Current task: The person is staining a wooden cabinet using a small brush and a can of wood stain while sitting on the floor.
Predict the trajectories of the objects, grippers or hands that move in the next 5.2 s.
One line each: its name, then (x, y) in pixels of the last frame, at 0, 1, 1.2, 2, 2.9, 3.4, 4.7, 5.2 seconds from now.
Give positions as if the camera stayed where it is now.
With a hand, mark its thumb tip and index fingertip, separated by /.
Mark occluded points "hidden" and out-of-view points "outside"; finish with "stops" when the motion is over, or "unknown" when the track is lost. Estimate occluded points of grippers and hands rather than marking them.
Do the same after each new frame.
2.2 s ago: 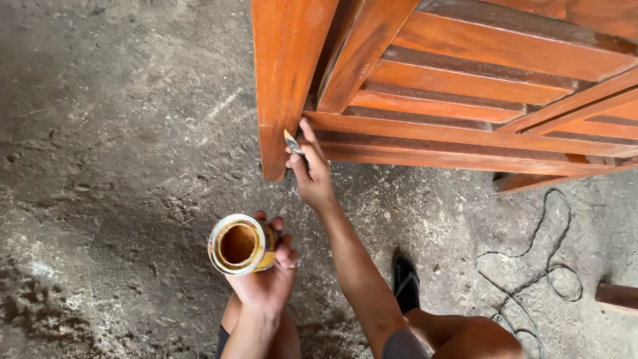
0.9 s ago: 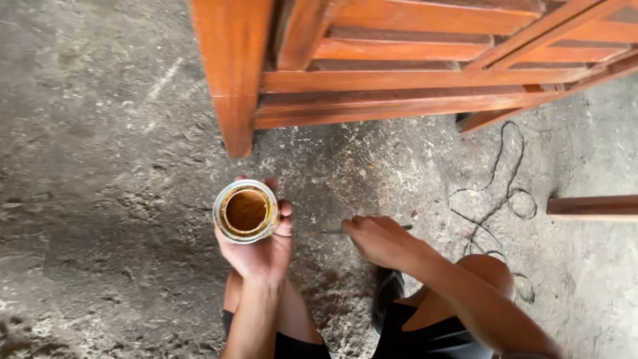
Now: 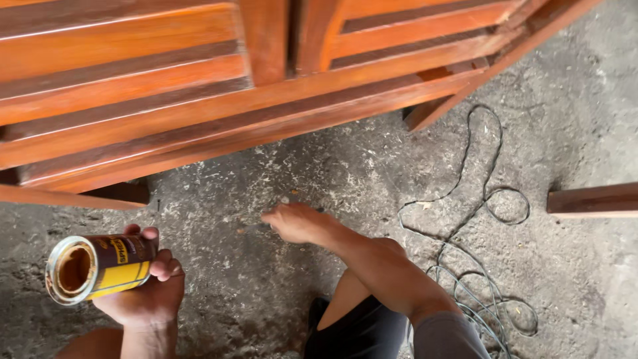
open yellow and brown can: (100, 267) (214, 169) (204, 156) (211, 164) (230, 174) (231, 174) (222, 169) (221, 170)
small metal applicator blade: (289, 209) (356, 176) (349, 154) (319, 114) (321, 100) (320, 105) (323, 103) (301, 108)
left hand: (85, 261)/(131, 238) (192, 158)/(232, 147) (184, 143)/(221, 134) (191, 146)/(229, 146) (205, 153)/(248, 155) (205, 156)/(248, 155) (199, 150)/(240, 150) (199, 150)/(238, 149)
right hand: (279, 221)/(273, 225) (362, 185)/(358, 176) (358, 159)/(357, 160) (314, 122)/(323, 111) (314, 118)/(324, 101) (311, 116)/(321, 102) (312, 115)/(324, 99) (300, 122)/(309, 104)

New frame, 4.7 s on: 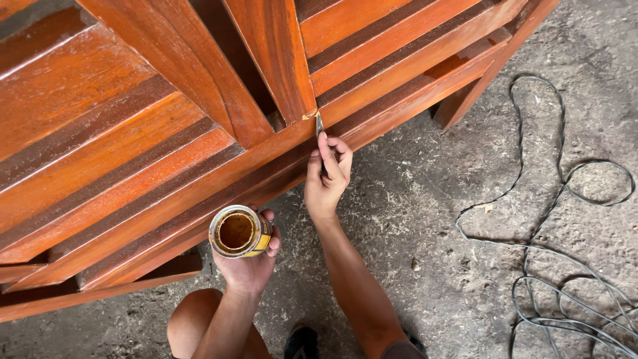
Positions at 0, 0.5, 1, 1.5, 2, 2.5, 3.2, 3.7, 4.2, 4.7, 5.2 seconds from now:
open yellow and brown can: (240, 232) (240, 234) (243, 230) (244, 228) (241, 223) (240, 230) (245, 228) (294, 216) (353, 209) (283, 224) (301, 222)
small metal applicator blade: (321, 137) (301, 149) (318, 143) (320, 137) (304, 159) (296, 156) (280, 178) (263, 229) (389, 237) (347, 231) (418, 126)
left hand: (215, 221)/(253, 209) (215, 221)/(250, 209) (218, 221)/(255, 211) (224, 220)/(257, 211) (222, 224)/(251, 206) (219, 230)/(250, 212) (221, 233)/(249, 212) (260, 214)/(287, 198) (315, 201)/(348, 190) (273, 209)/(308, 199) (284, 206)/(324, 198)
right hand: (314, 152)/(319, 133) (305, 162)/(306, 143) (319, 159)/(319, 141) (323, 152)/(324, 135) (306, 169)/(305, 153) (297, 168)/(295, 152) (284, 188)/(278, 177) (272, 223)/(271, 209) (390, 239)/(383, 223) (362, 247)/(353, 229) (422, 140)/(412, 143)

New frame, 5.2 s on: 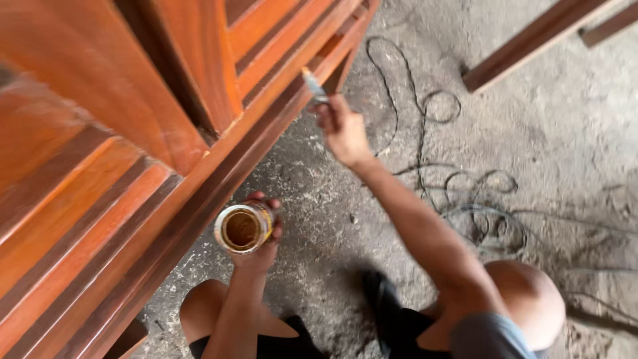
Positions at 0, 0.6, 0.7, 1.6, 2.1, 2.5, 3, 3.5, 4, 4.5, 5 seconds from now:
open yellow and brown can: (244, 227) (232, 231) (237, 225) (255, 200) (254, 199) (250, 199) (247, 202) (243, 200) stops
small metal applicator blade: (320, 95) (279, 133) (281, 125) (300, 130) (297, 130) (296, 127) (298, 129) (292, 134) (288, 141) (298, 133) (295, 133)
left hand: (219, 219)/(258, 195) (220, 221)/(248, 200) (225, 218)/(251, 193) (236, 193)/(269, 174) (235, 193)/(269, 172) (231, 195)/(264, 173) (225, 197)/(261, 176) (222, 196)/(256, 175) (219, 193)/(254, 172) stops
right hand: (328, 107)/(320, 113) (284, 133)/(284, 128) (282, 138)/(281, 138) (298, 144)/(303, 128) (292, 146)/(298, 130) (296, 145)/(299, 129) (294, 142)/(298, 127) (289, 148)/(293, 133) (289, 156)/(291, 141) (295, 149)/(297, 133) (297, 149)/(298, 132)

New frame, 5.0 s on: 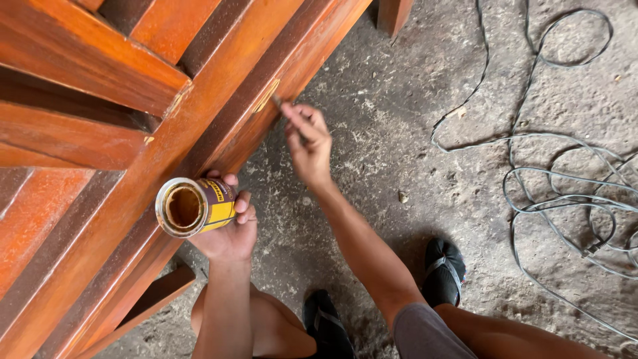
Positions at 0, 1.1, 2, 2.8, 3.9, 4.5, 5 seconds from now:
open yellow and brown can: (196, 206) (184, 210) (188, 217) (186, 214) (186, 214) (182, 216) (137, 294)
small metal applicator blade: (284, 110) (262, 130) (278, 117) (261, 139) (265, 139) (257, 137) (214, 186)
left hand: (170, 201)/(214, 176) (154, 206)/(196, 175) (155, 218)/(197, 182) (157, 218)/(196, 182) (161, 214)/(198, 183) (154, 216)/(197, 184) (120, 288)/(161, 239)
right hand: (291, 129)/(284, 110) (279, 131)/(266, 122) (276, 132)/(277, 112) (267, 154)/(256, 140) (269, 144)/(253, 133) (265, 143)/(247, 135) (233, 192)/(209, 176)

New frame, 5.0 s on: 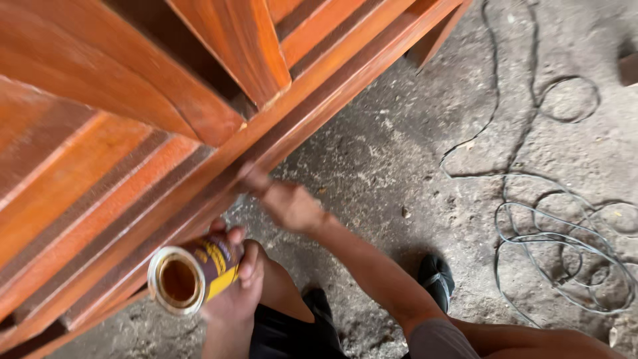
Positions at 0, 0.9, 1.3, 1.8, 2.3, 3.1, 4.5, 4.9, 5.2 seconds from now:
open yellow and brown can: (194, 273) (164, 299) (191, 358) outside (126, 334) (199, 304) (212, 286) stops
small metal applicator blade: (255, 184) (276, 188) (234, 210) (237, 212) (246, 236) (297, 175) (281, 183) (286, 179) (275, 187)
left hand: (179, 266)/(220, 225) (147, 287)/(192, 265) (170, 346)/(209, 304) outside/(188, 347) (89, 337)/(139, 298) (172, 293)/(213, 278) (190, 275)/(225, 259) stops
right hand: (270, 192)/(254, 174) (275, 194)/(277, 186) (240, 217)/(236, 210) (248, 213)/(233, 216) (243, 245)/(246, 232) (297, 187)/(303, 170) (281, 193)/(279, 183) (281, 188)/(282, 180) (275, 190)/(271, 183)

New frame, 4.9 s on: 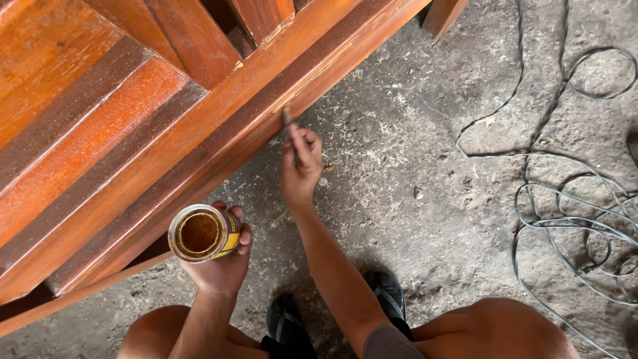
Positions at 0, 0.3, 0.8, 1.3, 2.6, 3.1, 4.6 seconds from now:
open yellow and brown can: (204, 232) (207, 231) (196, 224) (215, 250) (199, 259) (158, 267) (178, 275)
small metal applicator blade: (291, 129) (279, 136) (259, 180) (213, 287) (195, 293) (274, 182) (279, 149)
left hand: (178, 219)/(218, 207) (183, 218)/(220, 207) (162, 220)/(203, 204) (165, 245)/(196, 223) (150, 254)/(178, 228) (120, 268)/(153, 250) (143, 264)/(189, 237)
right hand: (285, 141)/(287, 128) (278, 142)/(276, 129) (266, 182)/(260, 175) (251, 274)/(216, 281) (209, 300)/(190, 296) (273, 193)/(271, 183) (276, 165)/(278, 148)

